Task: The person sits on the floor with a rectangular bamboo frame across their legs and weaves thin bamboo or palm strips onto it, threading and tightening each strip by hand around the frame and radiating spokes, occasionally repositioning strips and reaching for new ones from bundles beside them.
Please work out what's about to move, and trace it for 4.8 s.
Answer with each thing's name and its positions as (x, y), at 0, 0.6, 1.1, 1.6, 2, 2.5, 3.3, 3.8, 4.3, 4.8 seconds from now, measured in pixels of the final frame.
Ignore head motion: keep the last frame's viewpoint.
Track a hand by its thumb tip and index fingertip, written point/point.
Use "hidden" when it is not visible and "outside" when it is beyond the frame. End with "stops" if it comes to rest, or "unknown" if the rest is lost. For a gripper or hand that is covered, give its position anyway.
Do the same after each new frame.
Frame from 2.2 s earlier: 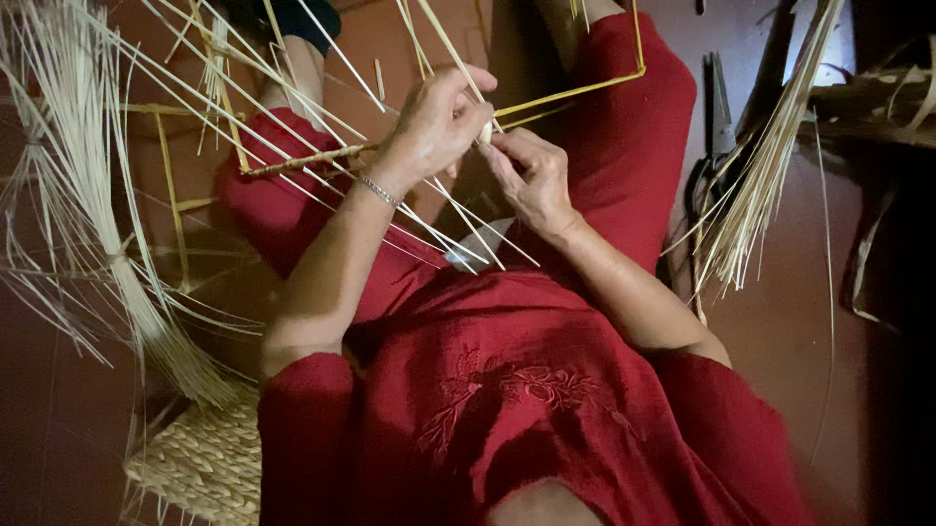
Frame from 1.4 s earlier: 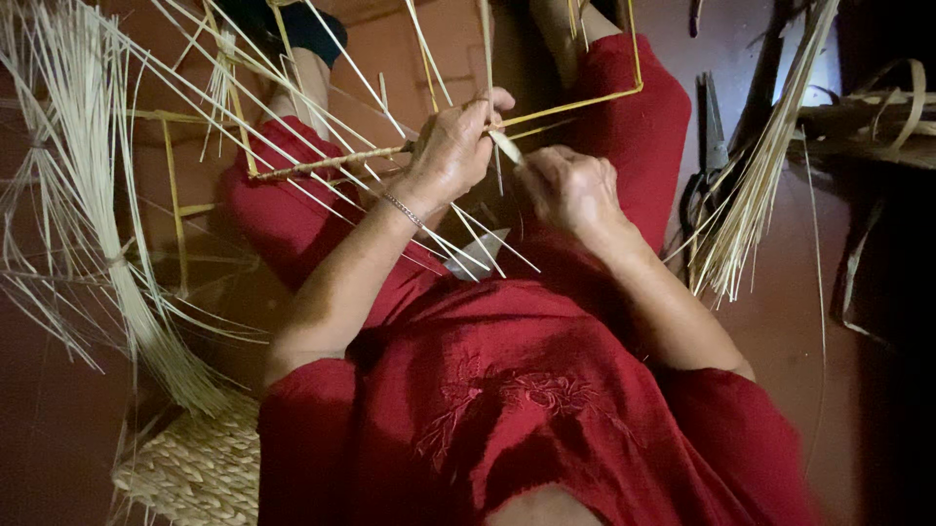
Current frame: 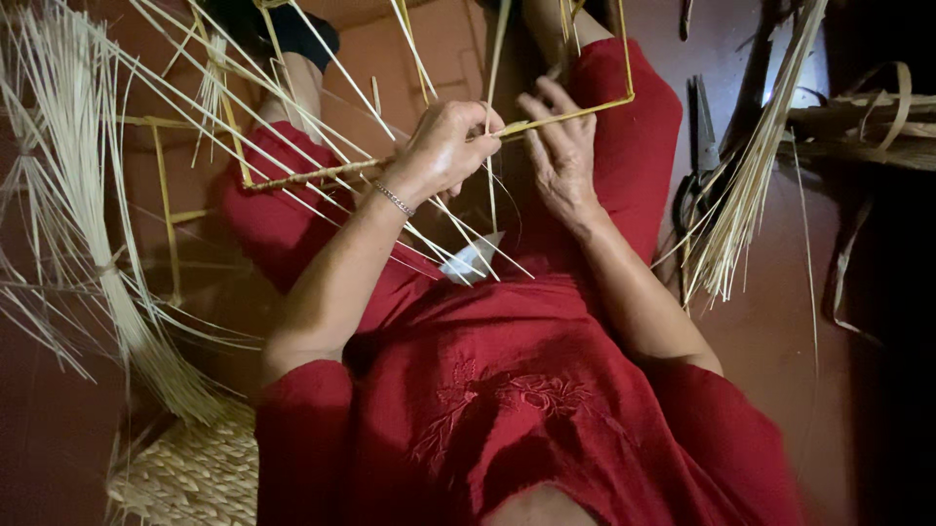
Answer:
rectangular yellow basket frame with spokes: (383, 161) (392, 158) (394, 159) (385, 159) (400, 161) (394, 169) (384, 171) (385, 167) (421, 153) (415, 143)
short flat palm strip: (497, 58) (520, 148) (514, 67) (511, 146) (520, 176) (509, 188) (505, 190) (508, 185) (529, 179) (520, 153)
thin pale bamboo stick: hidden hidden hidden hidden hidden hidden (713, 256) (846, 395) (573, 285) (259, 47)
left hand: (496, 141)/(499, 136) (493, 134)/(492, 113) (499, 127)/(503, 115) (491, 121)/(495, 117) (483, 140)/(491, 126) (474, 139)/(484, 136) (468, 139)/(477, 137) (475, 133)/(485, 124) (523, 225)/(532, 197) (352, 98)/(337, 81)
right hand: (528, 130)/(528, 106) (536, 155)/(537, 169) (557, 73)/(524, 100) (517, 158)/(524, 154) (532, 183)/(535, 200) (682, 208)/(703, 217) (710, 327)/(707, 320) (760, 423)/(764, 420) (565, 253)/(562, 236) (534, 175)/(534, 164)

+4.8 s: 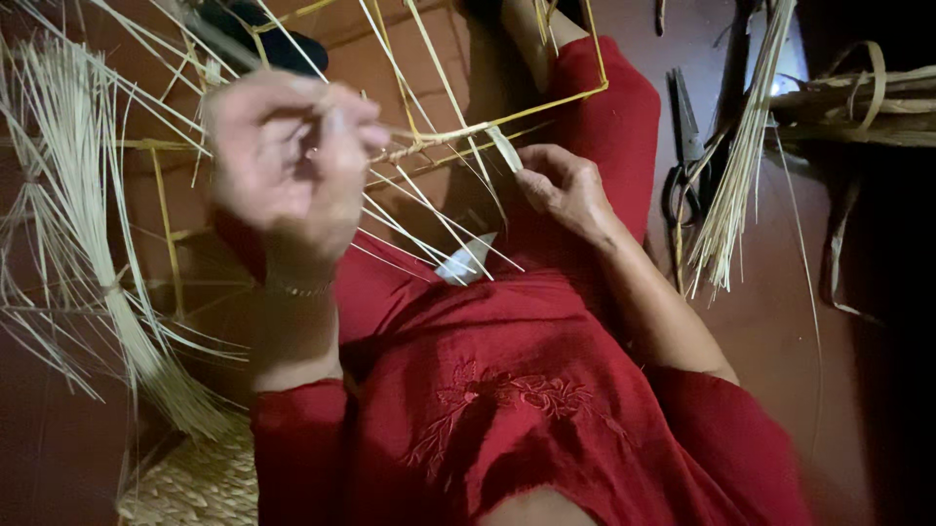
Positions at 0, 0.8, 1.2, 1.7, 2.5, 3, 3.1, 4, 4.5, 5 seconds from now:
rectangular yellow basket frame with spokes: (402, 148) (360, 167) (362, 166) (370, 164) (370, 168) (372, 166) (365, 167) (367, 168) (397, 161) (398, 157)
short flat palm strip: (506, 152) (503, 157) (501, 149) (520, 122) (496, 97) (484, 153) (482, 156) (505, 138) (500, 153) (519, 109)
thin pale bamboo stick: (241, 58) (463, 53) (465, 55) (464, 63) (481, 108) (475, 79) (470, 72) (464, 70) (491, 66) (456, 55)
left hand: (332, 102)/(315, 86) (477, 102)/(472, 112) (480, 93)/(478, 99) (481, 105)/(481, 111) (494, 122)/(498, 113) (490, 124)/(486, 125) (486, 124)/(484, 125) (485, 132)/(503, 112) (491, 129)/(502, 117) (498, 127)/(497, 105)
right hand: (521, 173)/(520, 162) (507, 178)/(503, 152) (495, 164)/(491, 163) (537, 123)/(526, 128) (497, 169)/(502, 166) (504, 173)/(509, 167) (503, 172)/(510, 157) (525, 139)/(522, 153) (507, 166)/(514, 194) (553, 87)/(532, 98)

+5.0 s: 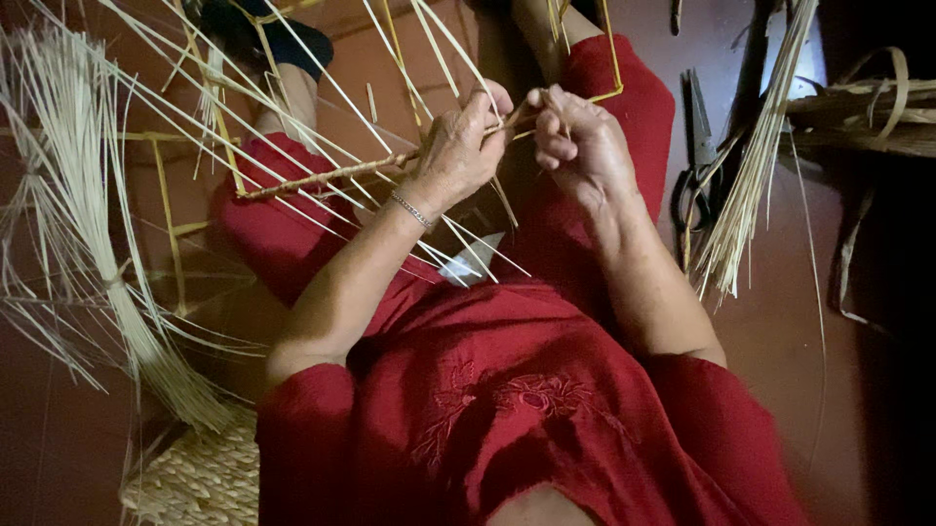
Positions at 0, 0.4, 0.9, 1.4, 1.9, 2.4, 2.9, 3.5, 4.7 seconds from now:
rectangular yellow basket frame with spokes: (402, 156) (401, 159) (403, 157) (403, 160) (396, 166) (406, 170) (395, 173) (393, 171) (378, 167)
short flat palm strip: (524, 108) (532, 121) (525, 128) (536, 113) (527, 146) (513, 162) (512, 169) (510, 165) (518, 150)
thin pale bamboo stick: (461, 53) (511, 60) (486, 58) (510, 58) (473, 68) (433, 56) (423, 63) (414, 48) (432, 50)
thin pale bamboo stick: hidden hidden hidden hidden hidden hidden hidden (720, 297) (488, 76)
left hand: (502, 126)/(502, 104) (512, 125)/(512, 136) (512, 129)/(514, 96) (514, 131)/(520, 129) (489, 138)/(485, 99) (499, 136)/(510, 127) (486, 139)/(497, 134) (484, 139)/(497, 133) (488, 127)/(489, 111)
right hand: (559, 86)/(537, 97) (563, 111)/(547, 122) (542, 132)/(552, 123) (563, 95)/(577, 85) (538, 162)/(544, 159) (529, 189)/(538, 192) (704, 200)/(727, 205) (693, 349)/(712, 351) (501, 193)/(501, 180)

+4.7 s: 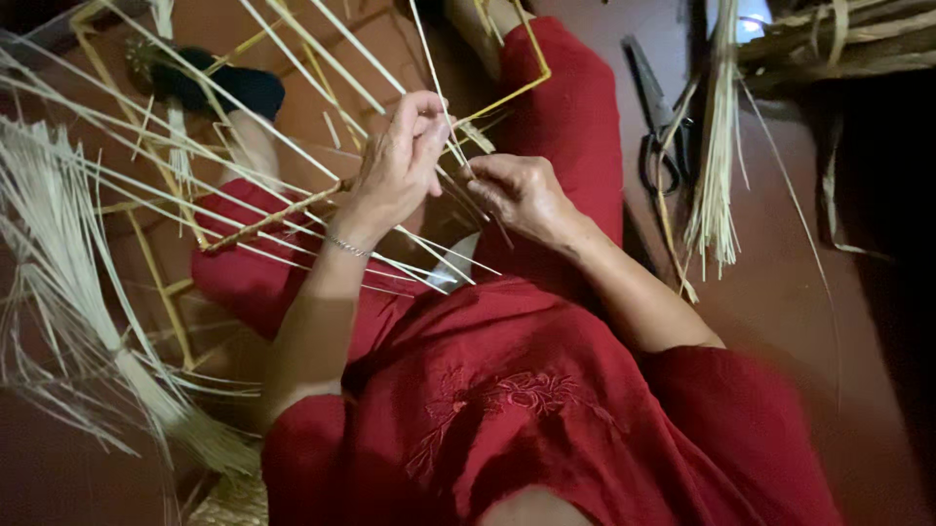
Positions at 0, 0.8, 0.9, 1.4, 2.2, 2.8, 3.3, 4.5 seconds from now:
rectangular yellow basket frame with spokes: (344, 184) (370, 169) (385, 161) (358, 174) (367, 172) (349, 181) (344, 185) (373, 172)
short flat palm strip: (477, 139) (485, 135) (485, 134) (484, 133) (476, 90) (469, 125) (467, 140) (468, 117)
thin pale bamboo stick: (369, 58) (408, 93) (408, 93) (376, 58) (379, 57) (379, 59) (373, 61) (385, 70)
thin pale bamboo stick: (433, 73) (403, 82) (409, 78) (433, 48) (431, 52) (442, 57) (427, 60) (445, 49)
left hand: (442, 123)/(441, 107) (300, 31)/(287, 1) (351, 20)/outside (453, 93)/(446, 90) (468, 106)/(462, 97) (466, 107)/(466, 106) (464, 119)/(470, 101) (464, 126)/(469, 92)
right hand: (472, 185)/(469, 172) (495, 149)/(497, 144) (497, 150)/(497, 145) (504, 144)/(503, 150) (503, 115)/(492, 122) (482, 135)/(485, 128) (481, 150)/(483, 154) (478, 107)/(492, 102)

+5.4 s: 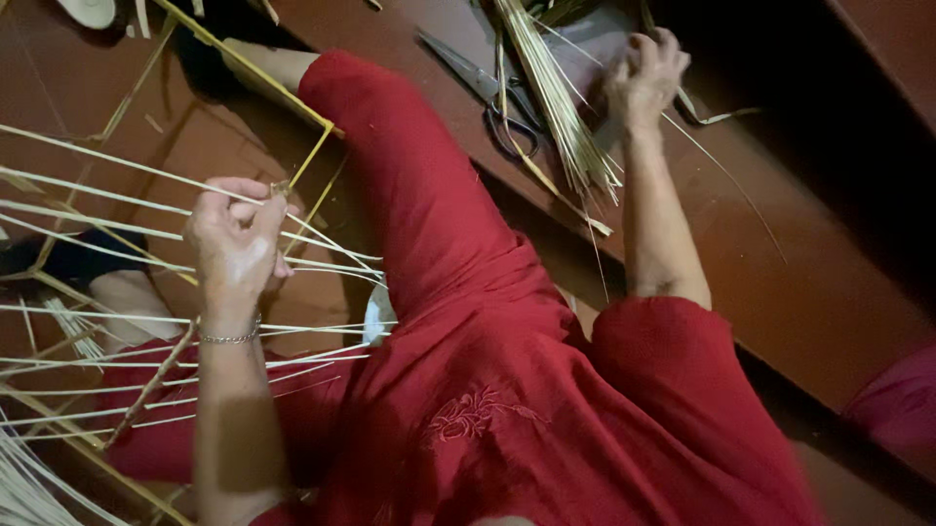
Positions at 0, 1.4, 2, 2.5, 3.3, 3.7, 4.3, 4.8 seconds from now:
rectangular yellow basket frame with spokes: (195, 324) (212, 293) (224, 270) (226, 274) (219, 284) (221, 278) (230, 267) (236, 258)
short flat palm strip: (279, 188) (299, 158) (304, 142) (305, 147) (301, 155) (305, 144) stops
thin pale bamboo stick: (124, 200) (150, 165) (177, 154) (183, 160) (185, 168) (183, 158) stops
thin pale bamboo stick: (161, 172) (207, 140) (235, 127) (238, 137) (235, 148) (238, 134) (235, 128) (225, 130)
long flat palm strip: hidden (677, 115) (409, 228) (400, 225) (491, 242) (593, 167) (434, 246) (406, 251)
left hand: (279, 199)/(263, 194) (298, 159)/(295, 173) (303, 143)/(294, 164) (303, 151)/(296, 167) (297, 159)/(292, 168) (303, 143)/(295, 169) (303, 146)/(299, 160) (296, 148)/(286, 143)
right hand: (621, 43)/(632, 12) (705, 30)/(703, 20) (396, 212)/(396, 224) (395, 214)/(395, 224) (535, 148)/(534, 145) (648, 43)/(651, 34) (358, 197)/(358, 201) (322, 184)/(325, 190)

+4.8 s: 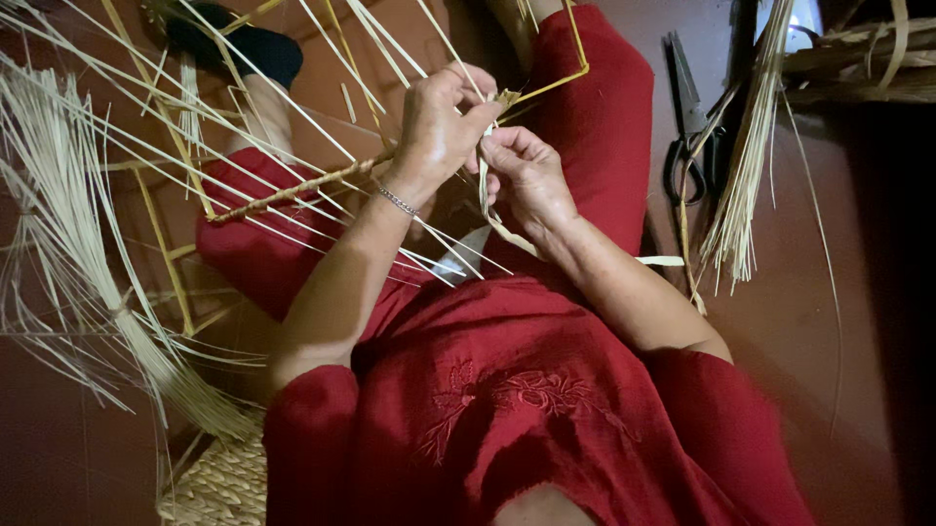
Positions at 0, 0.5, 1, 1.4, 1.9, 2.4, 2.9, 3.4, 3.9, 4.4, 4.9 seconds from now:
rectangular yellow basket frame with spokes: (383, 158) (392, 153) (395, 150) (398, 149) (402, 149) (403, 151) (403, 155) (401, 153) (401, 149) (398, 154) (377, 166)
thin pale bamboo stick: (401, 50) (406, 58) (406, 59) (412, 58) (417, 60) (418, 64) (414, 64) (414, 60) (419, 67) (408, 61) (409, 66)
thin pale bamboo stick: (450, 47) (467, 48) (443, 49) (449, 45) (465, 42) (485, 32) (522, 51) (481, 38) (500, 52) (490, 46) (455, 52)
long flat palm strip: (519, 241) (524, 235) (529, 226) (577, 195) (552, 33) (522, 38) (530, 131) (552, 134) (567, 59) (520, 128) (540, 135)
left hand: (496, 99)/(489, 88) (502, 102)/(506, 100) (508, 98)/(509, 95) (511, 97)/(511, 97) (509, 107)/(510, 94) (503, 116)/(505, 91) (502, 117)/(510, 109) (507, 112)/(503, 82) (510, 107)/(511, 90) (505, 116)/(511, 112) (481, 121)/(480, 104)
right hand: (487, 139)/(485, 146) (497, 131)/(489, 141) (505, 123)/(496, 128) (560, 142)/(547, 133) outside outside (534, 148)/(539, 148) (576, 148)/(560, 156) outside (536, 135)/(536, 114) (554, 140)/(572, 153)

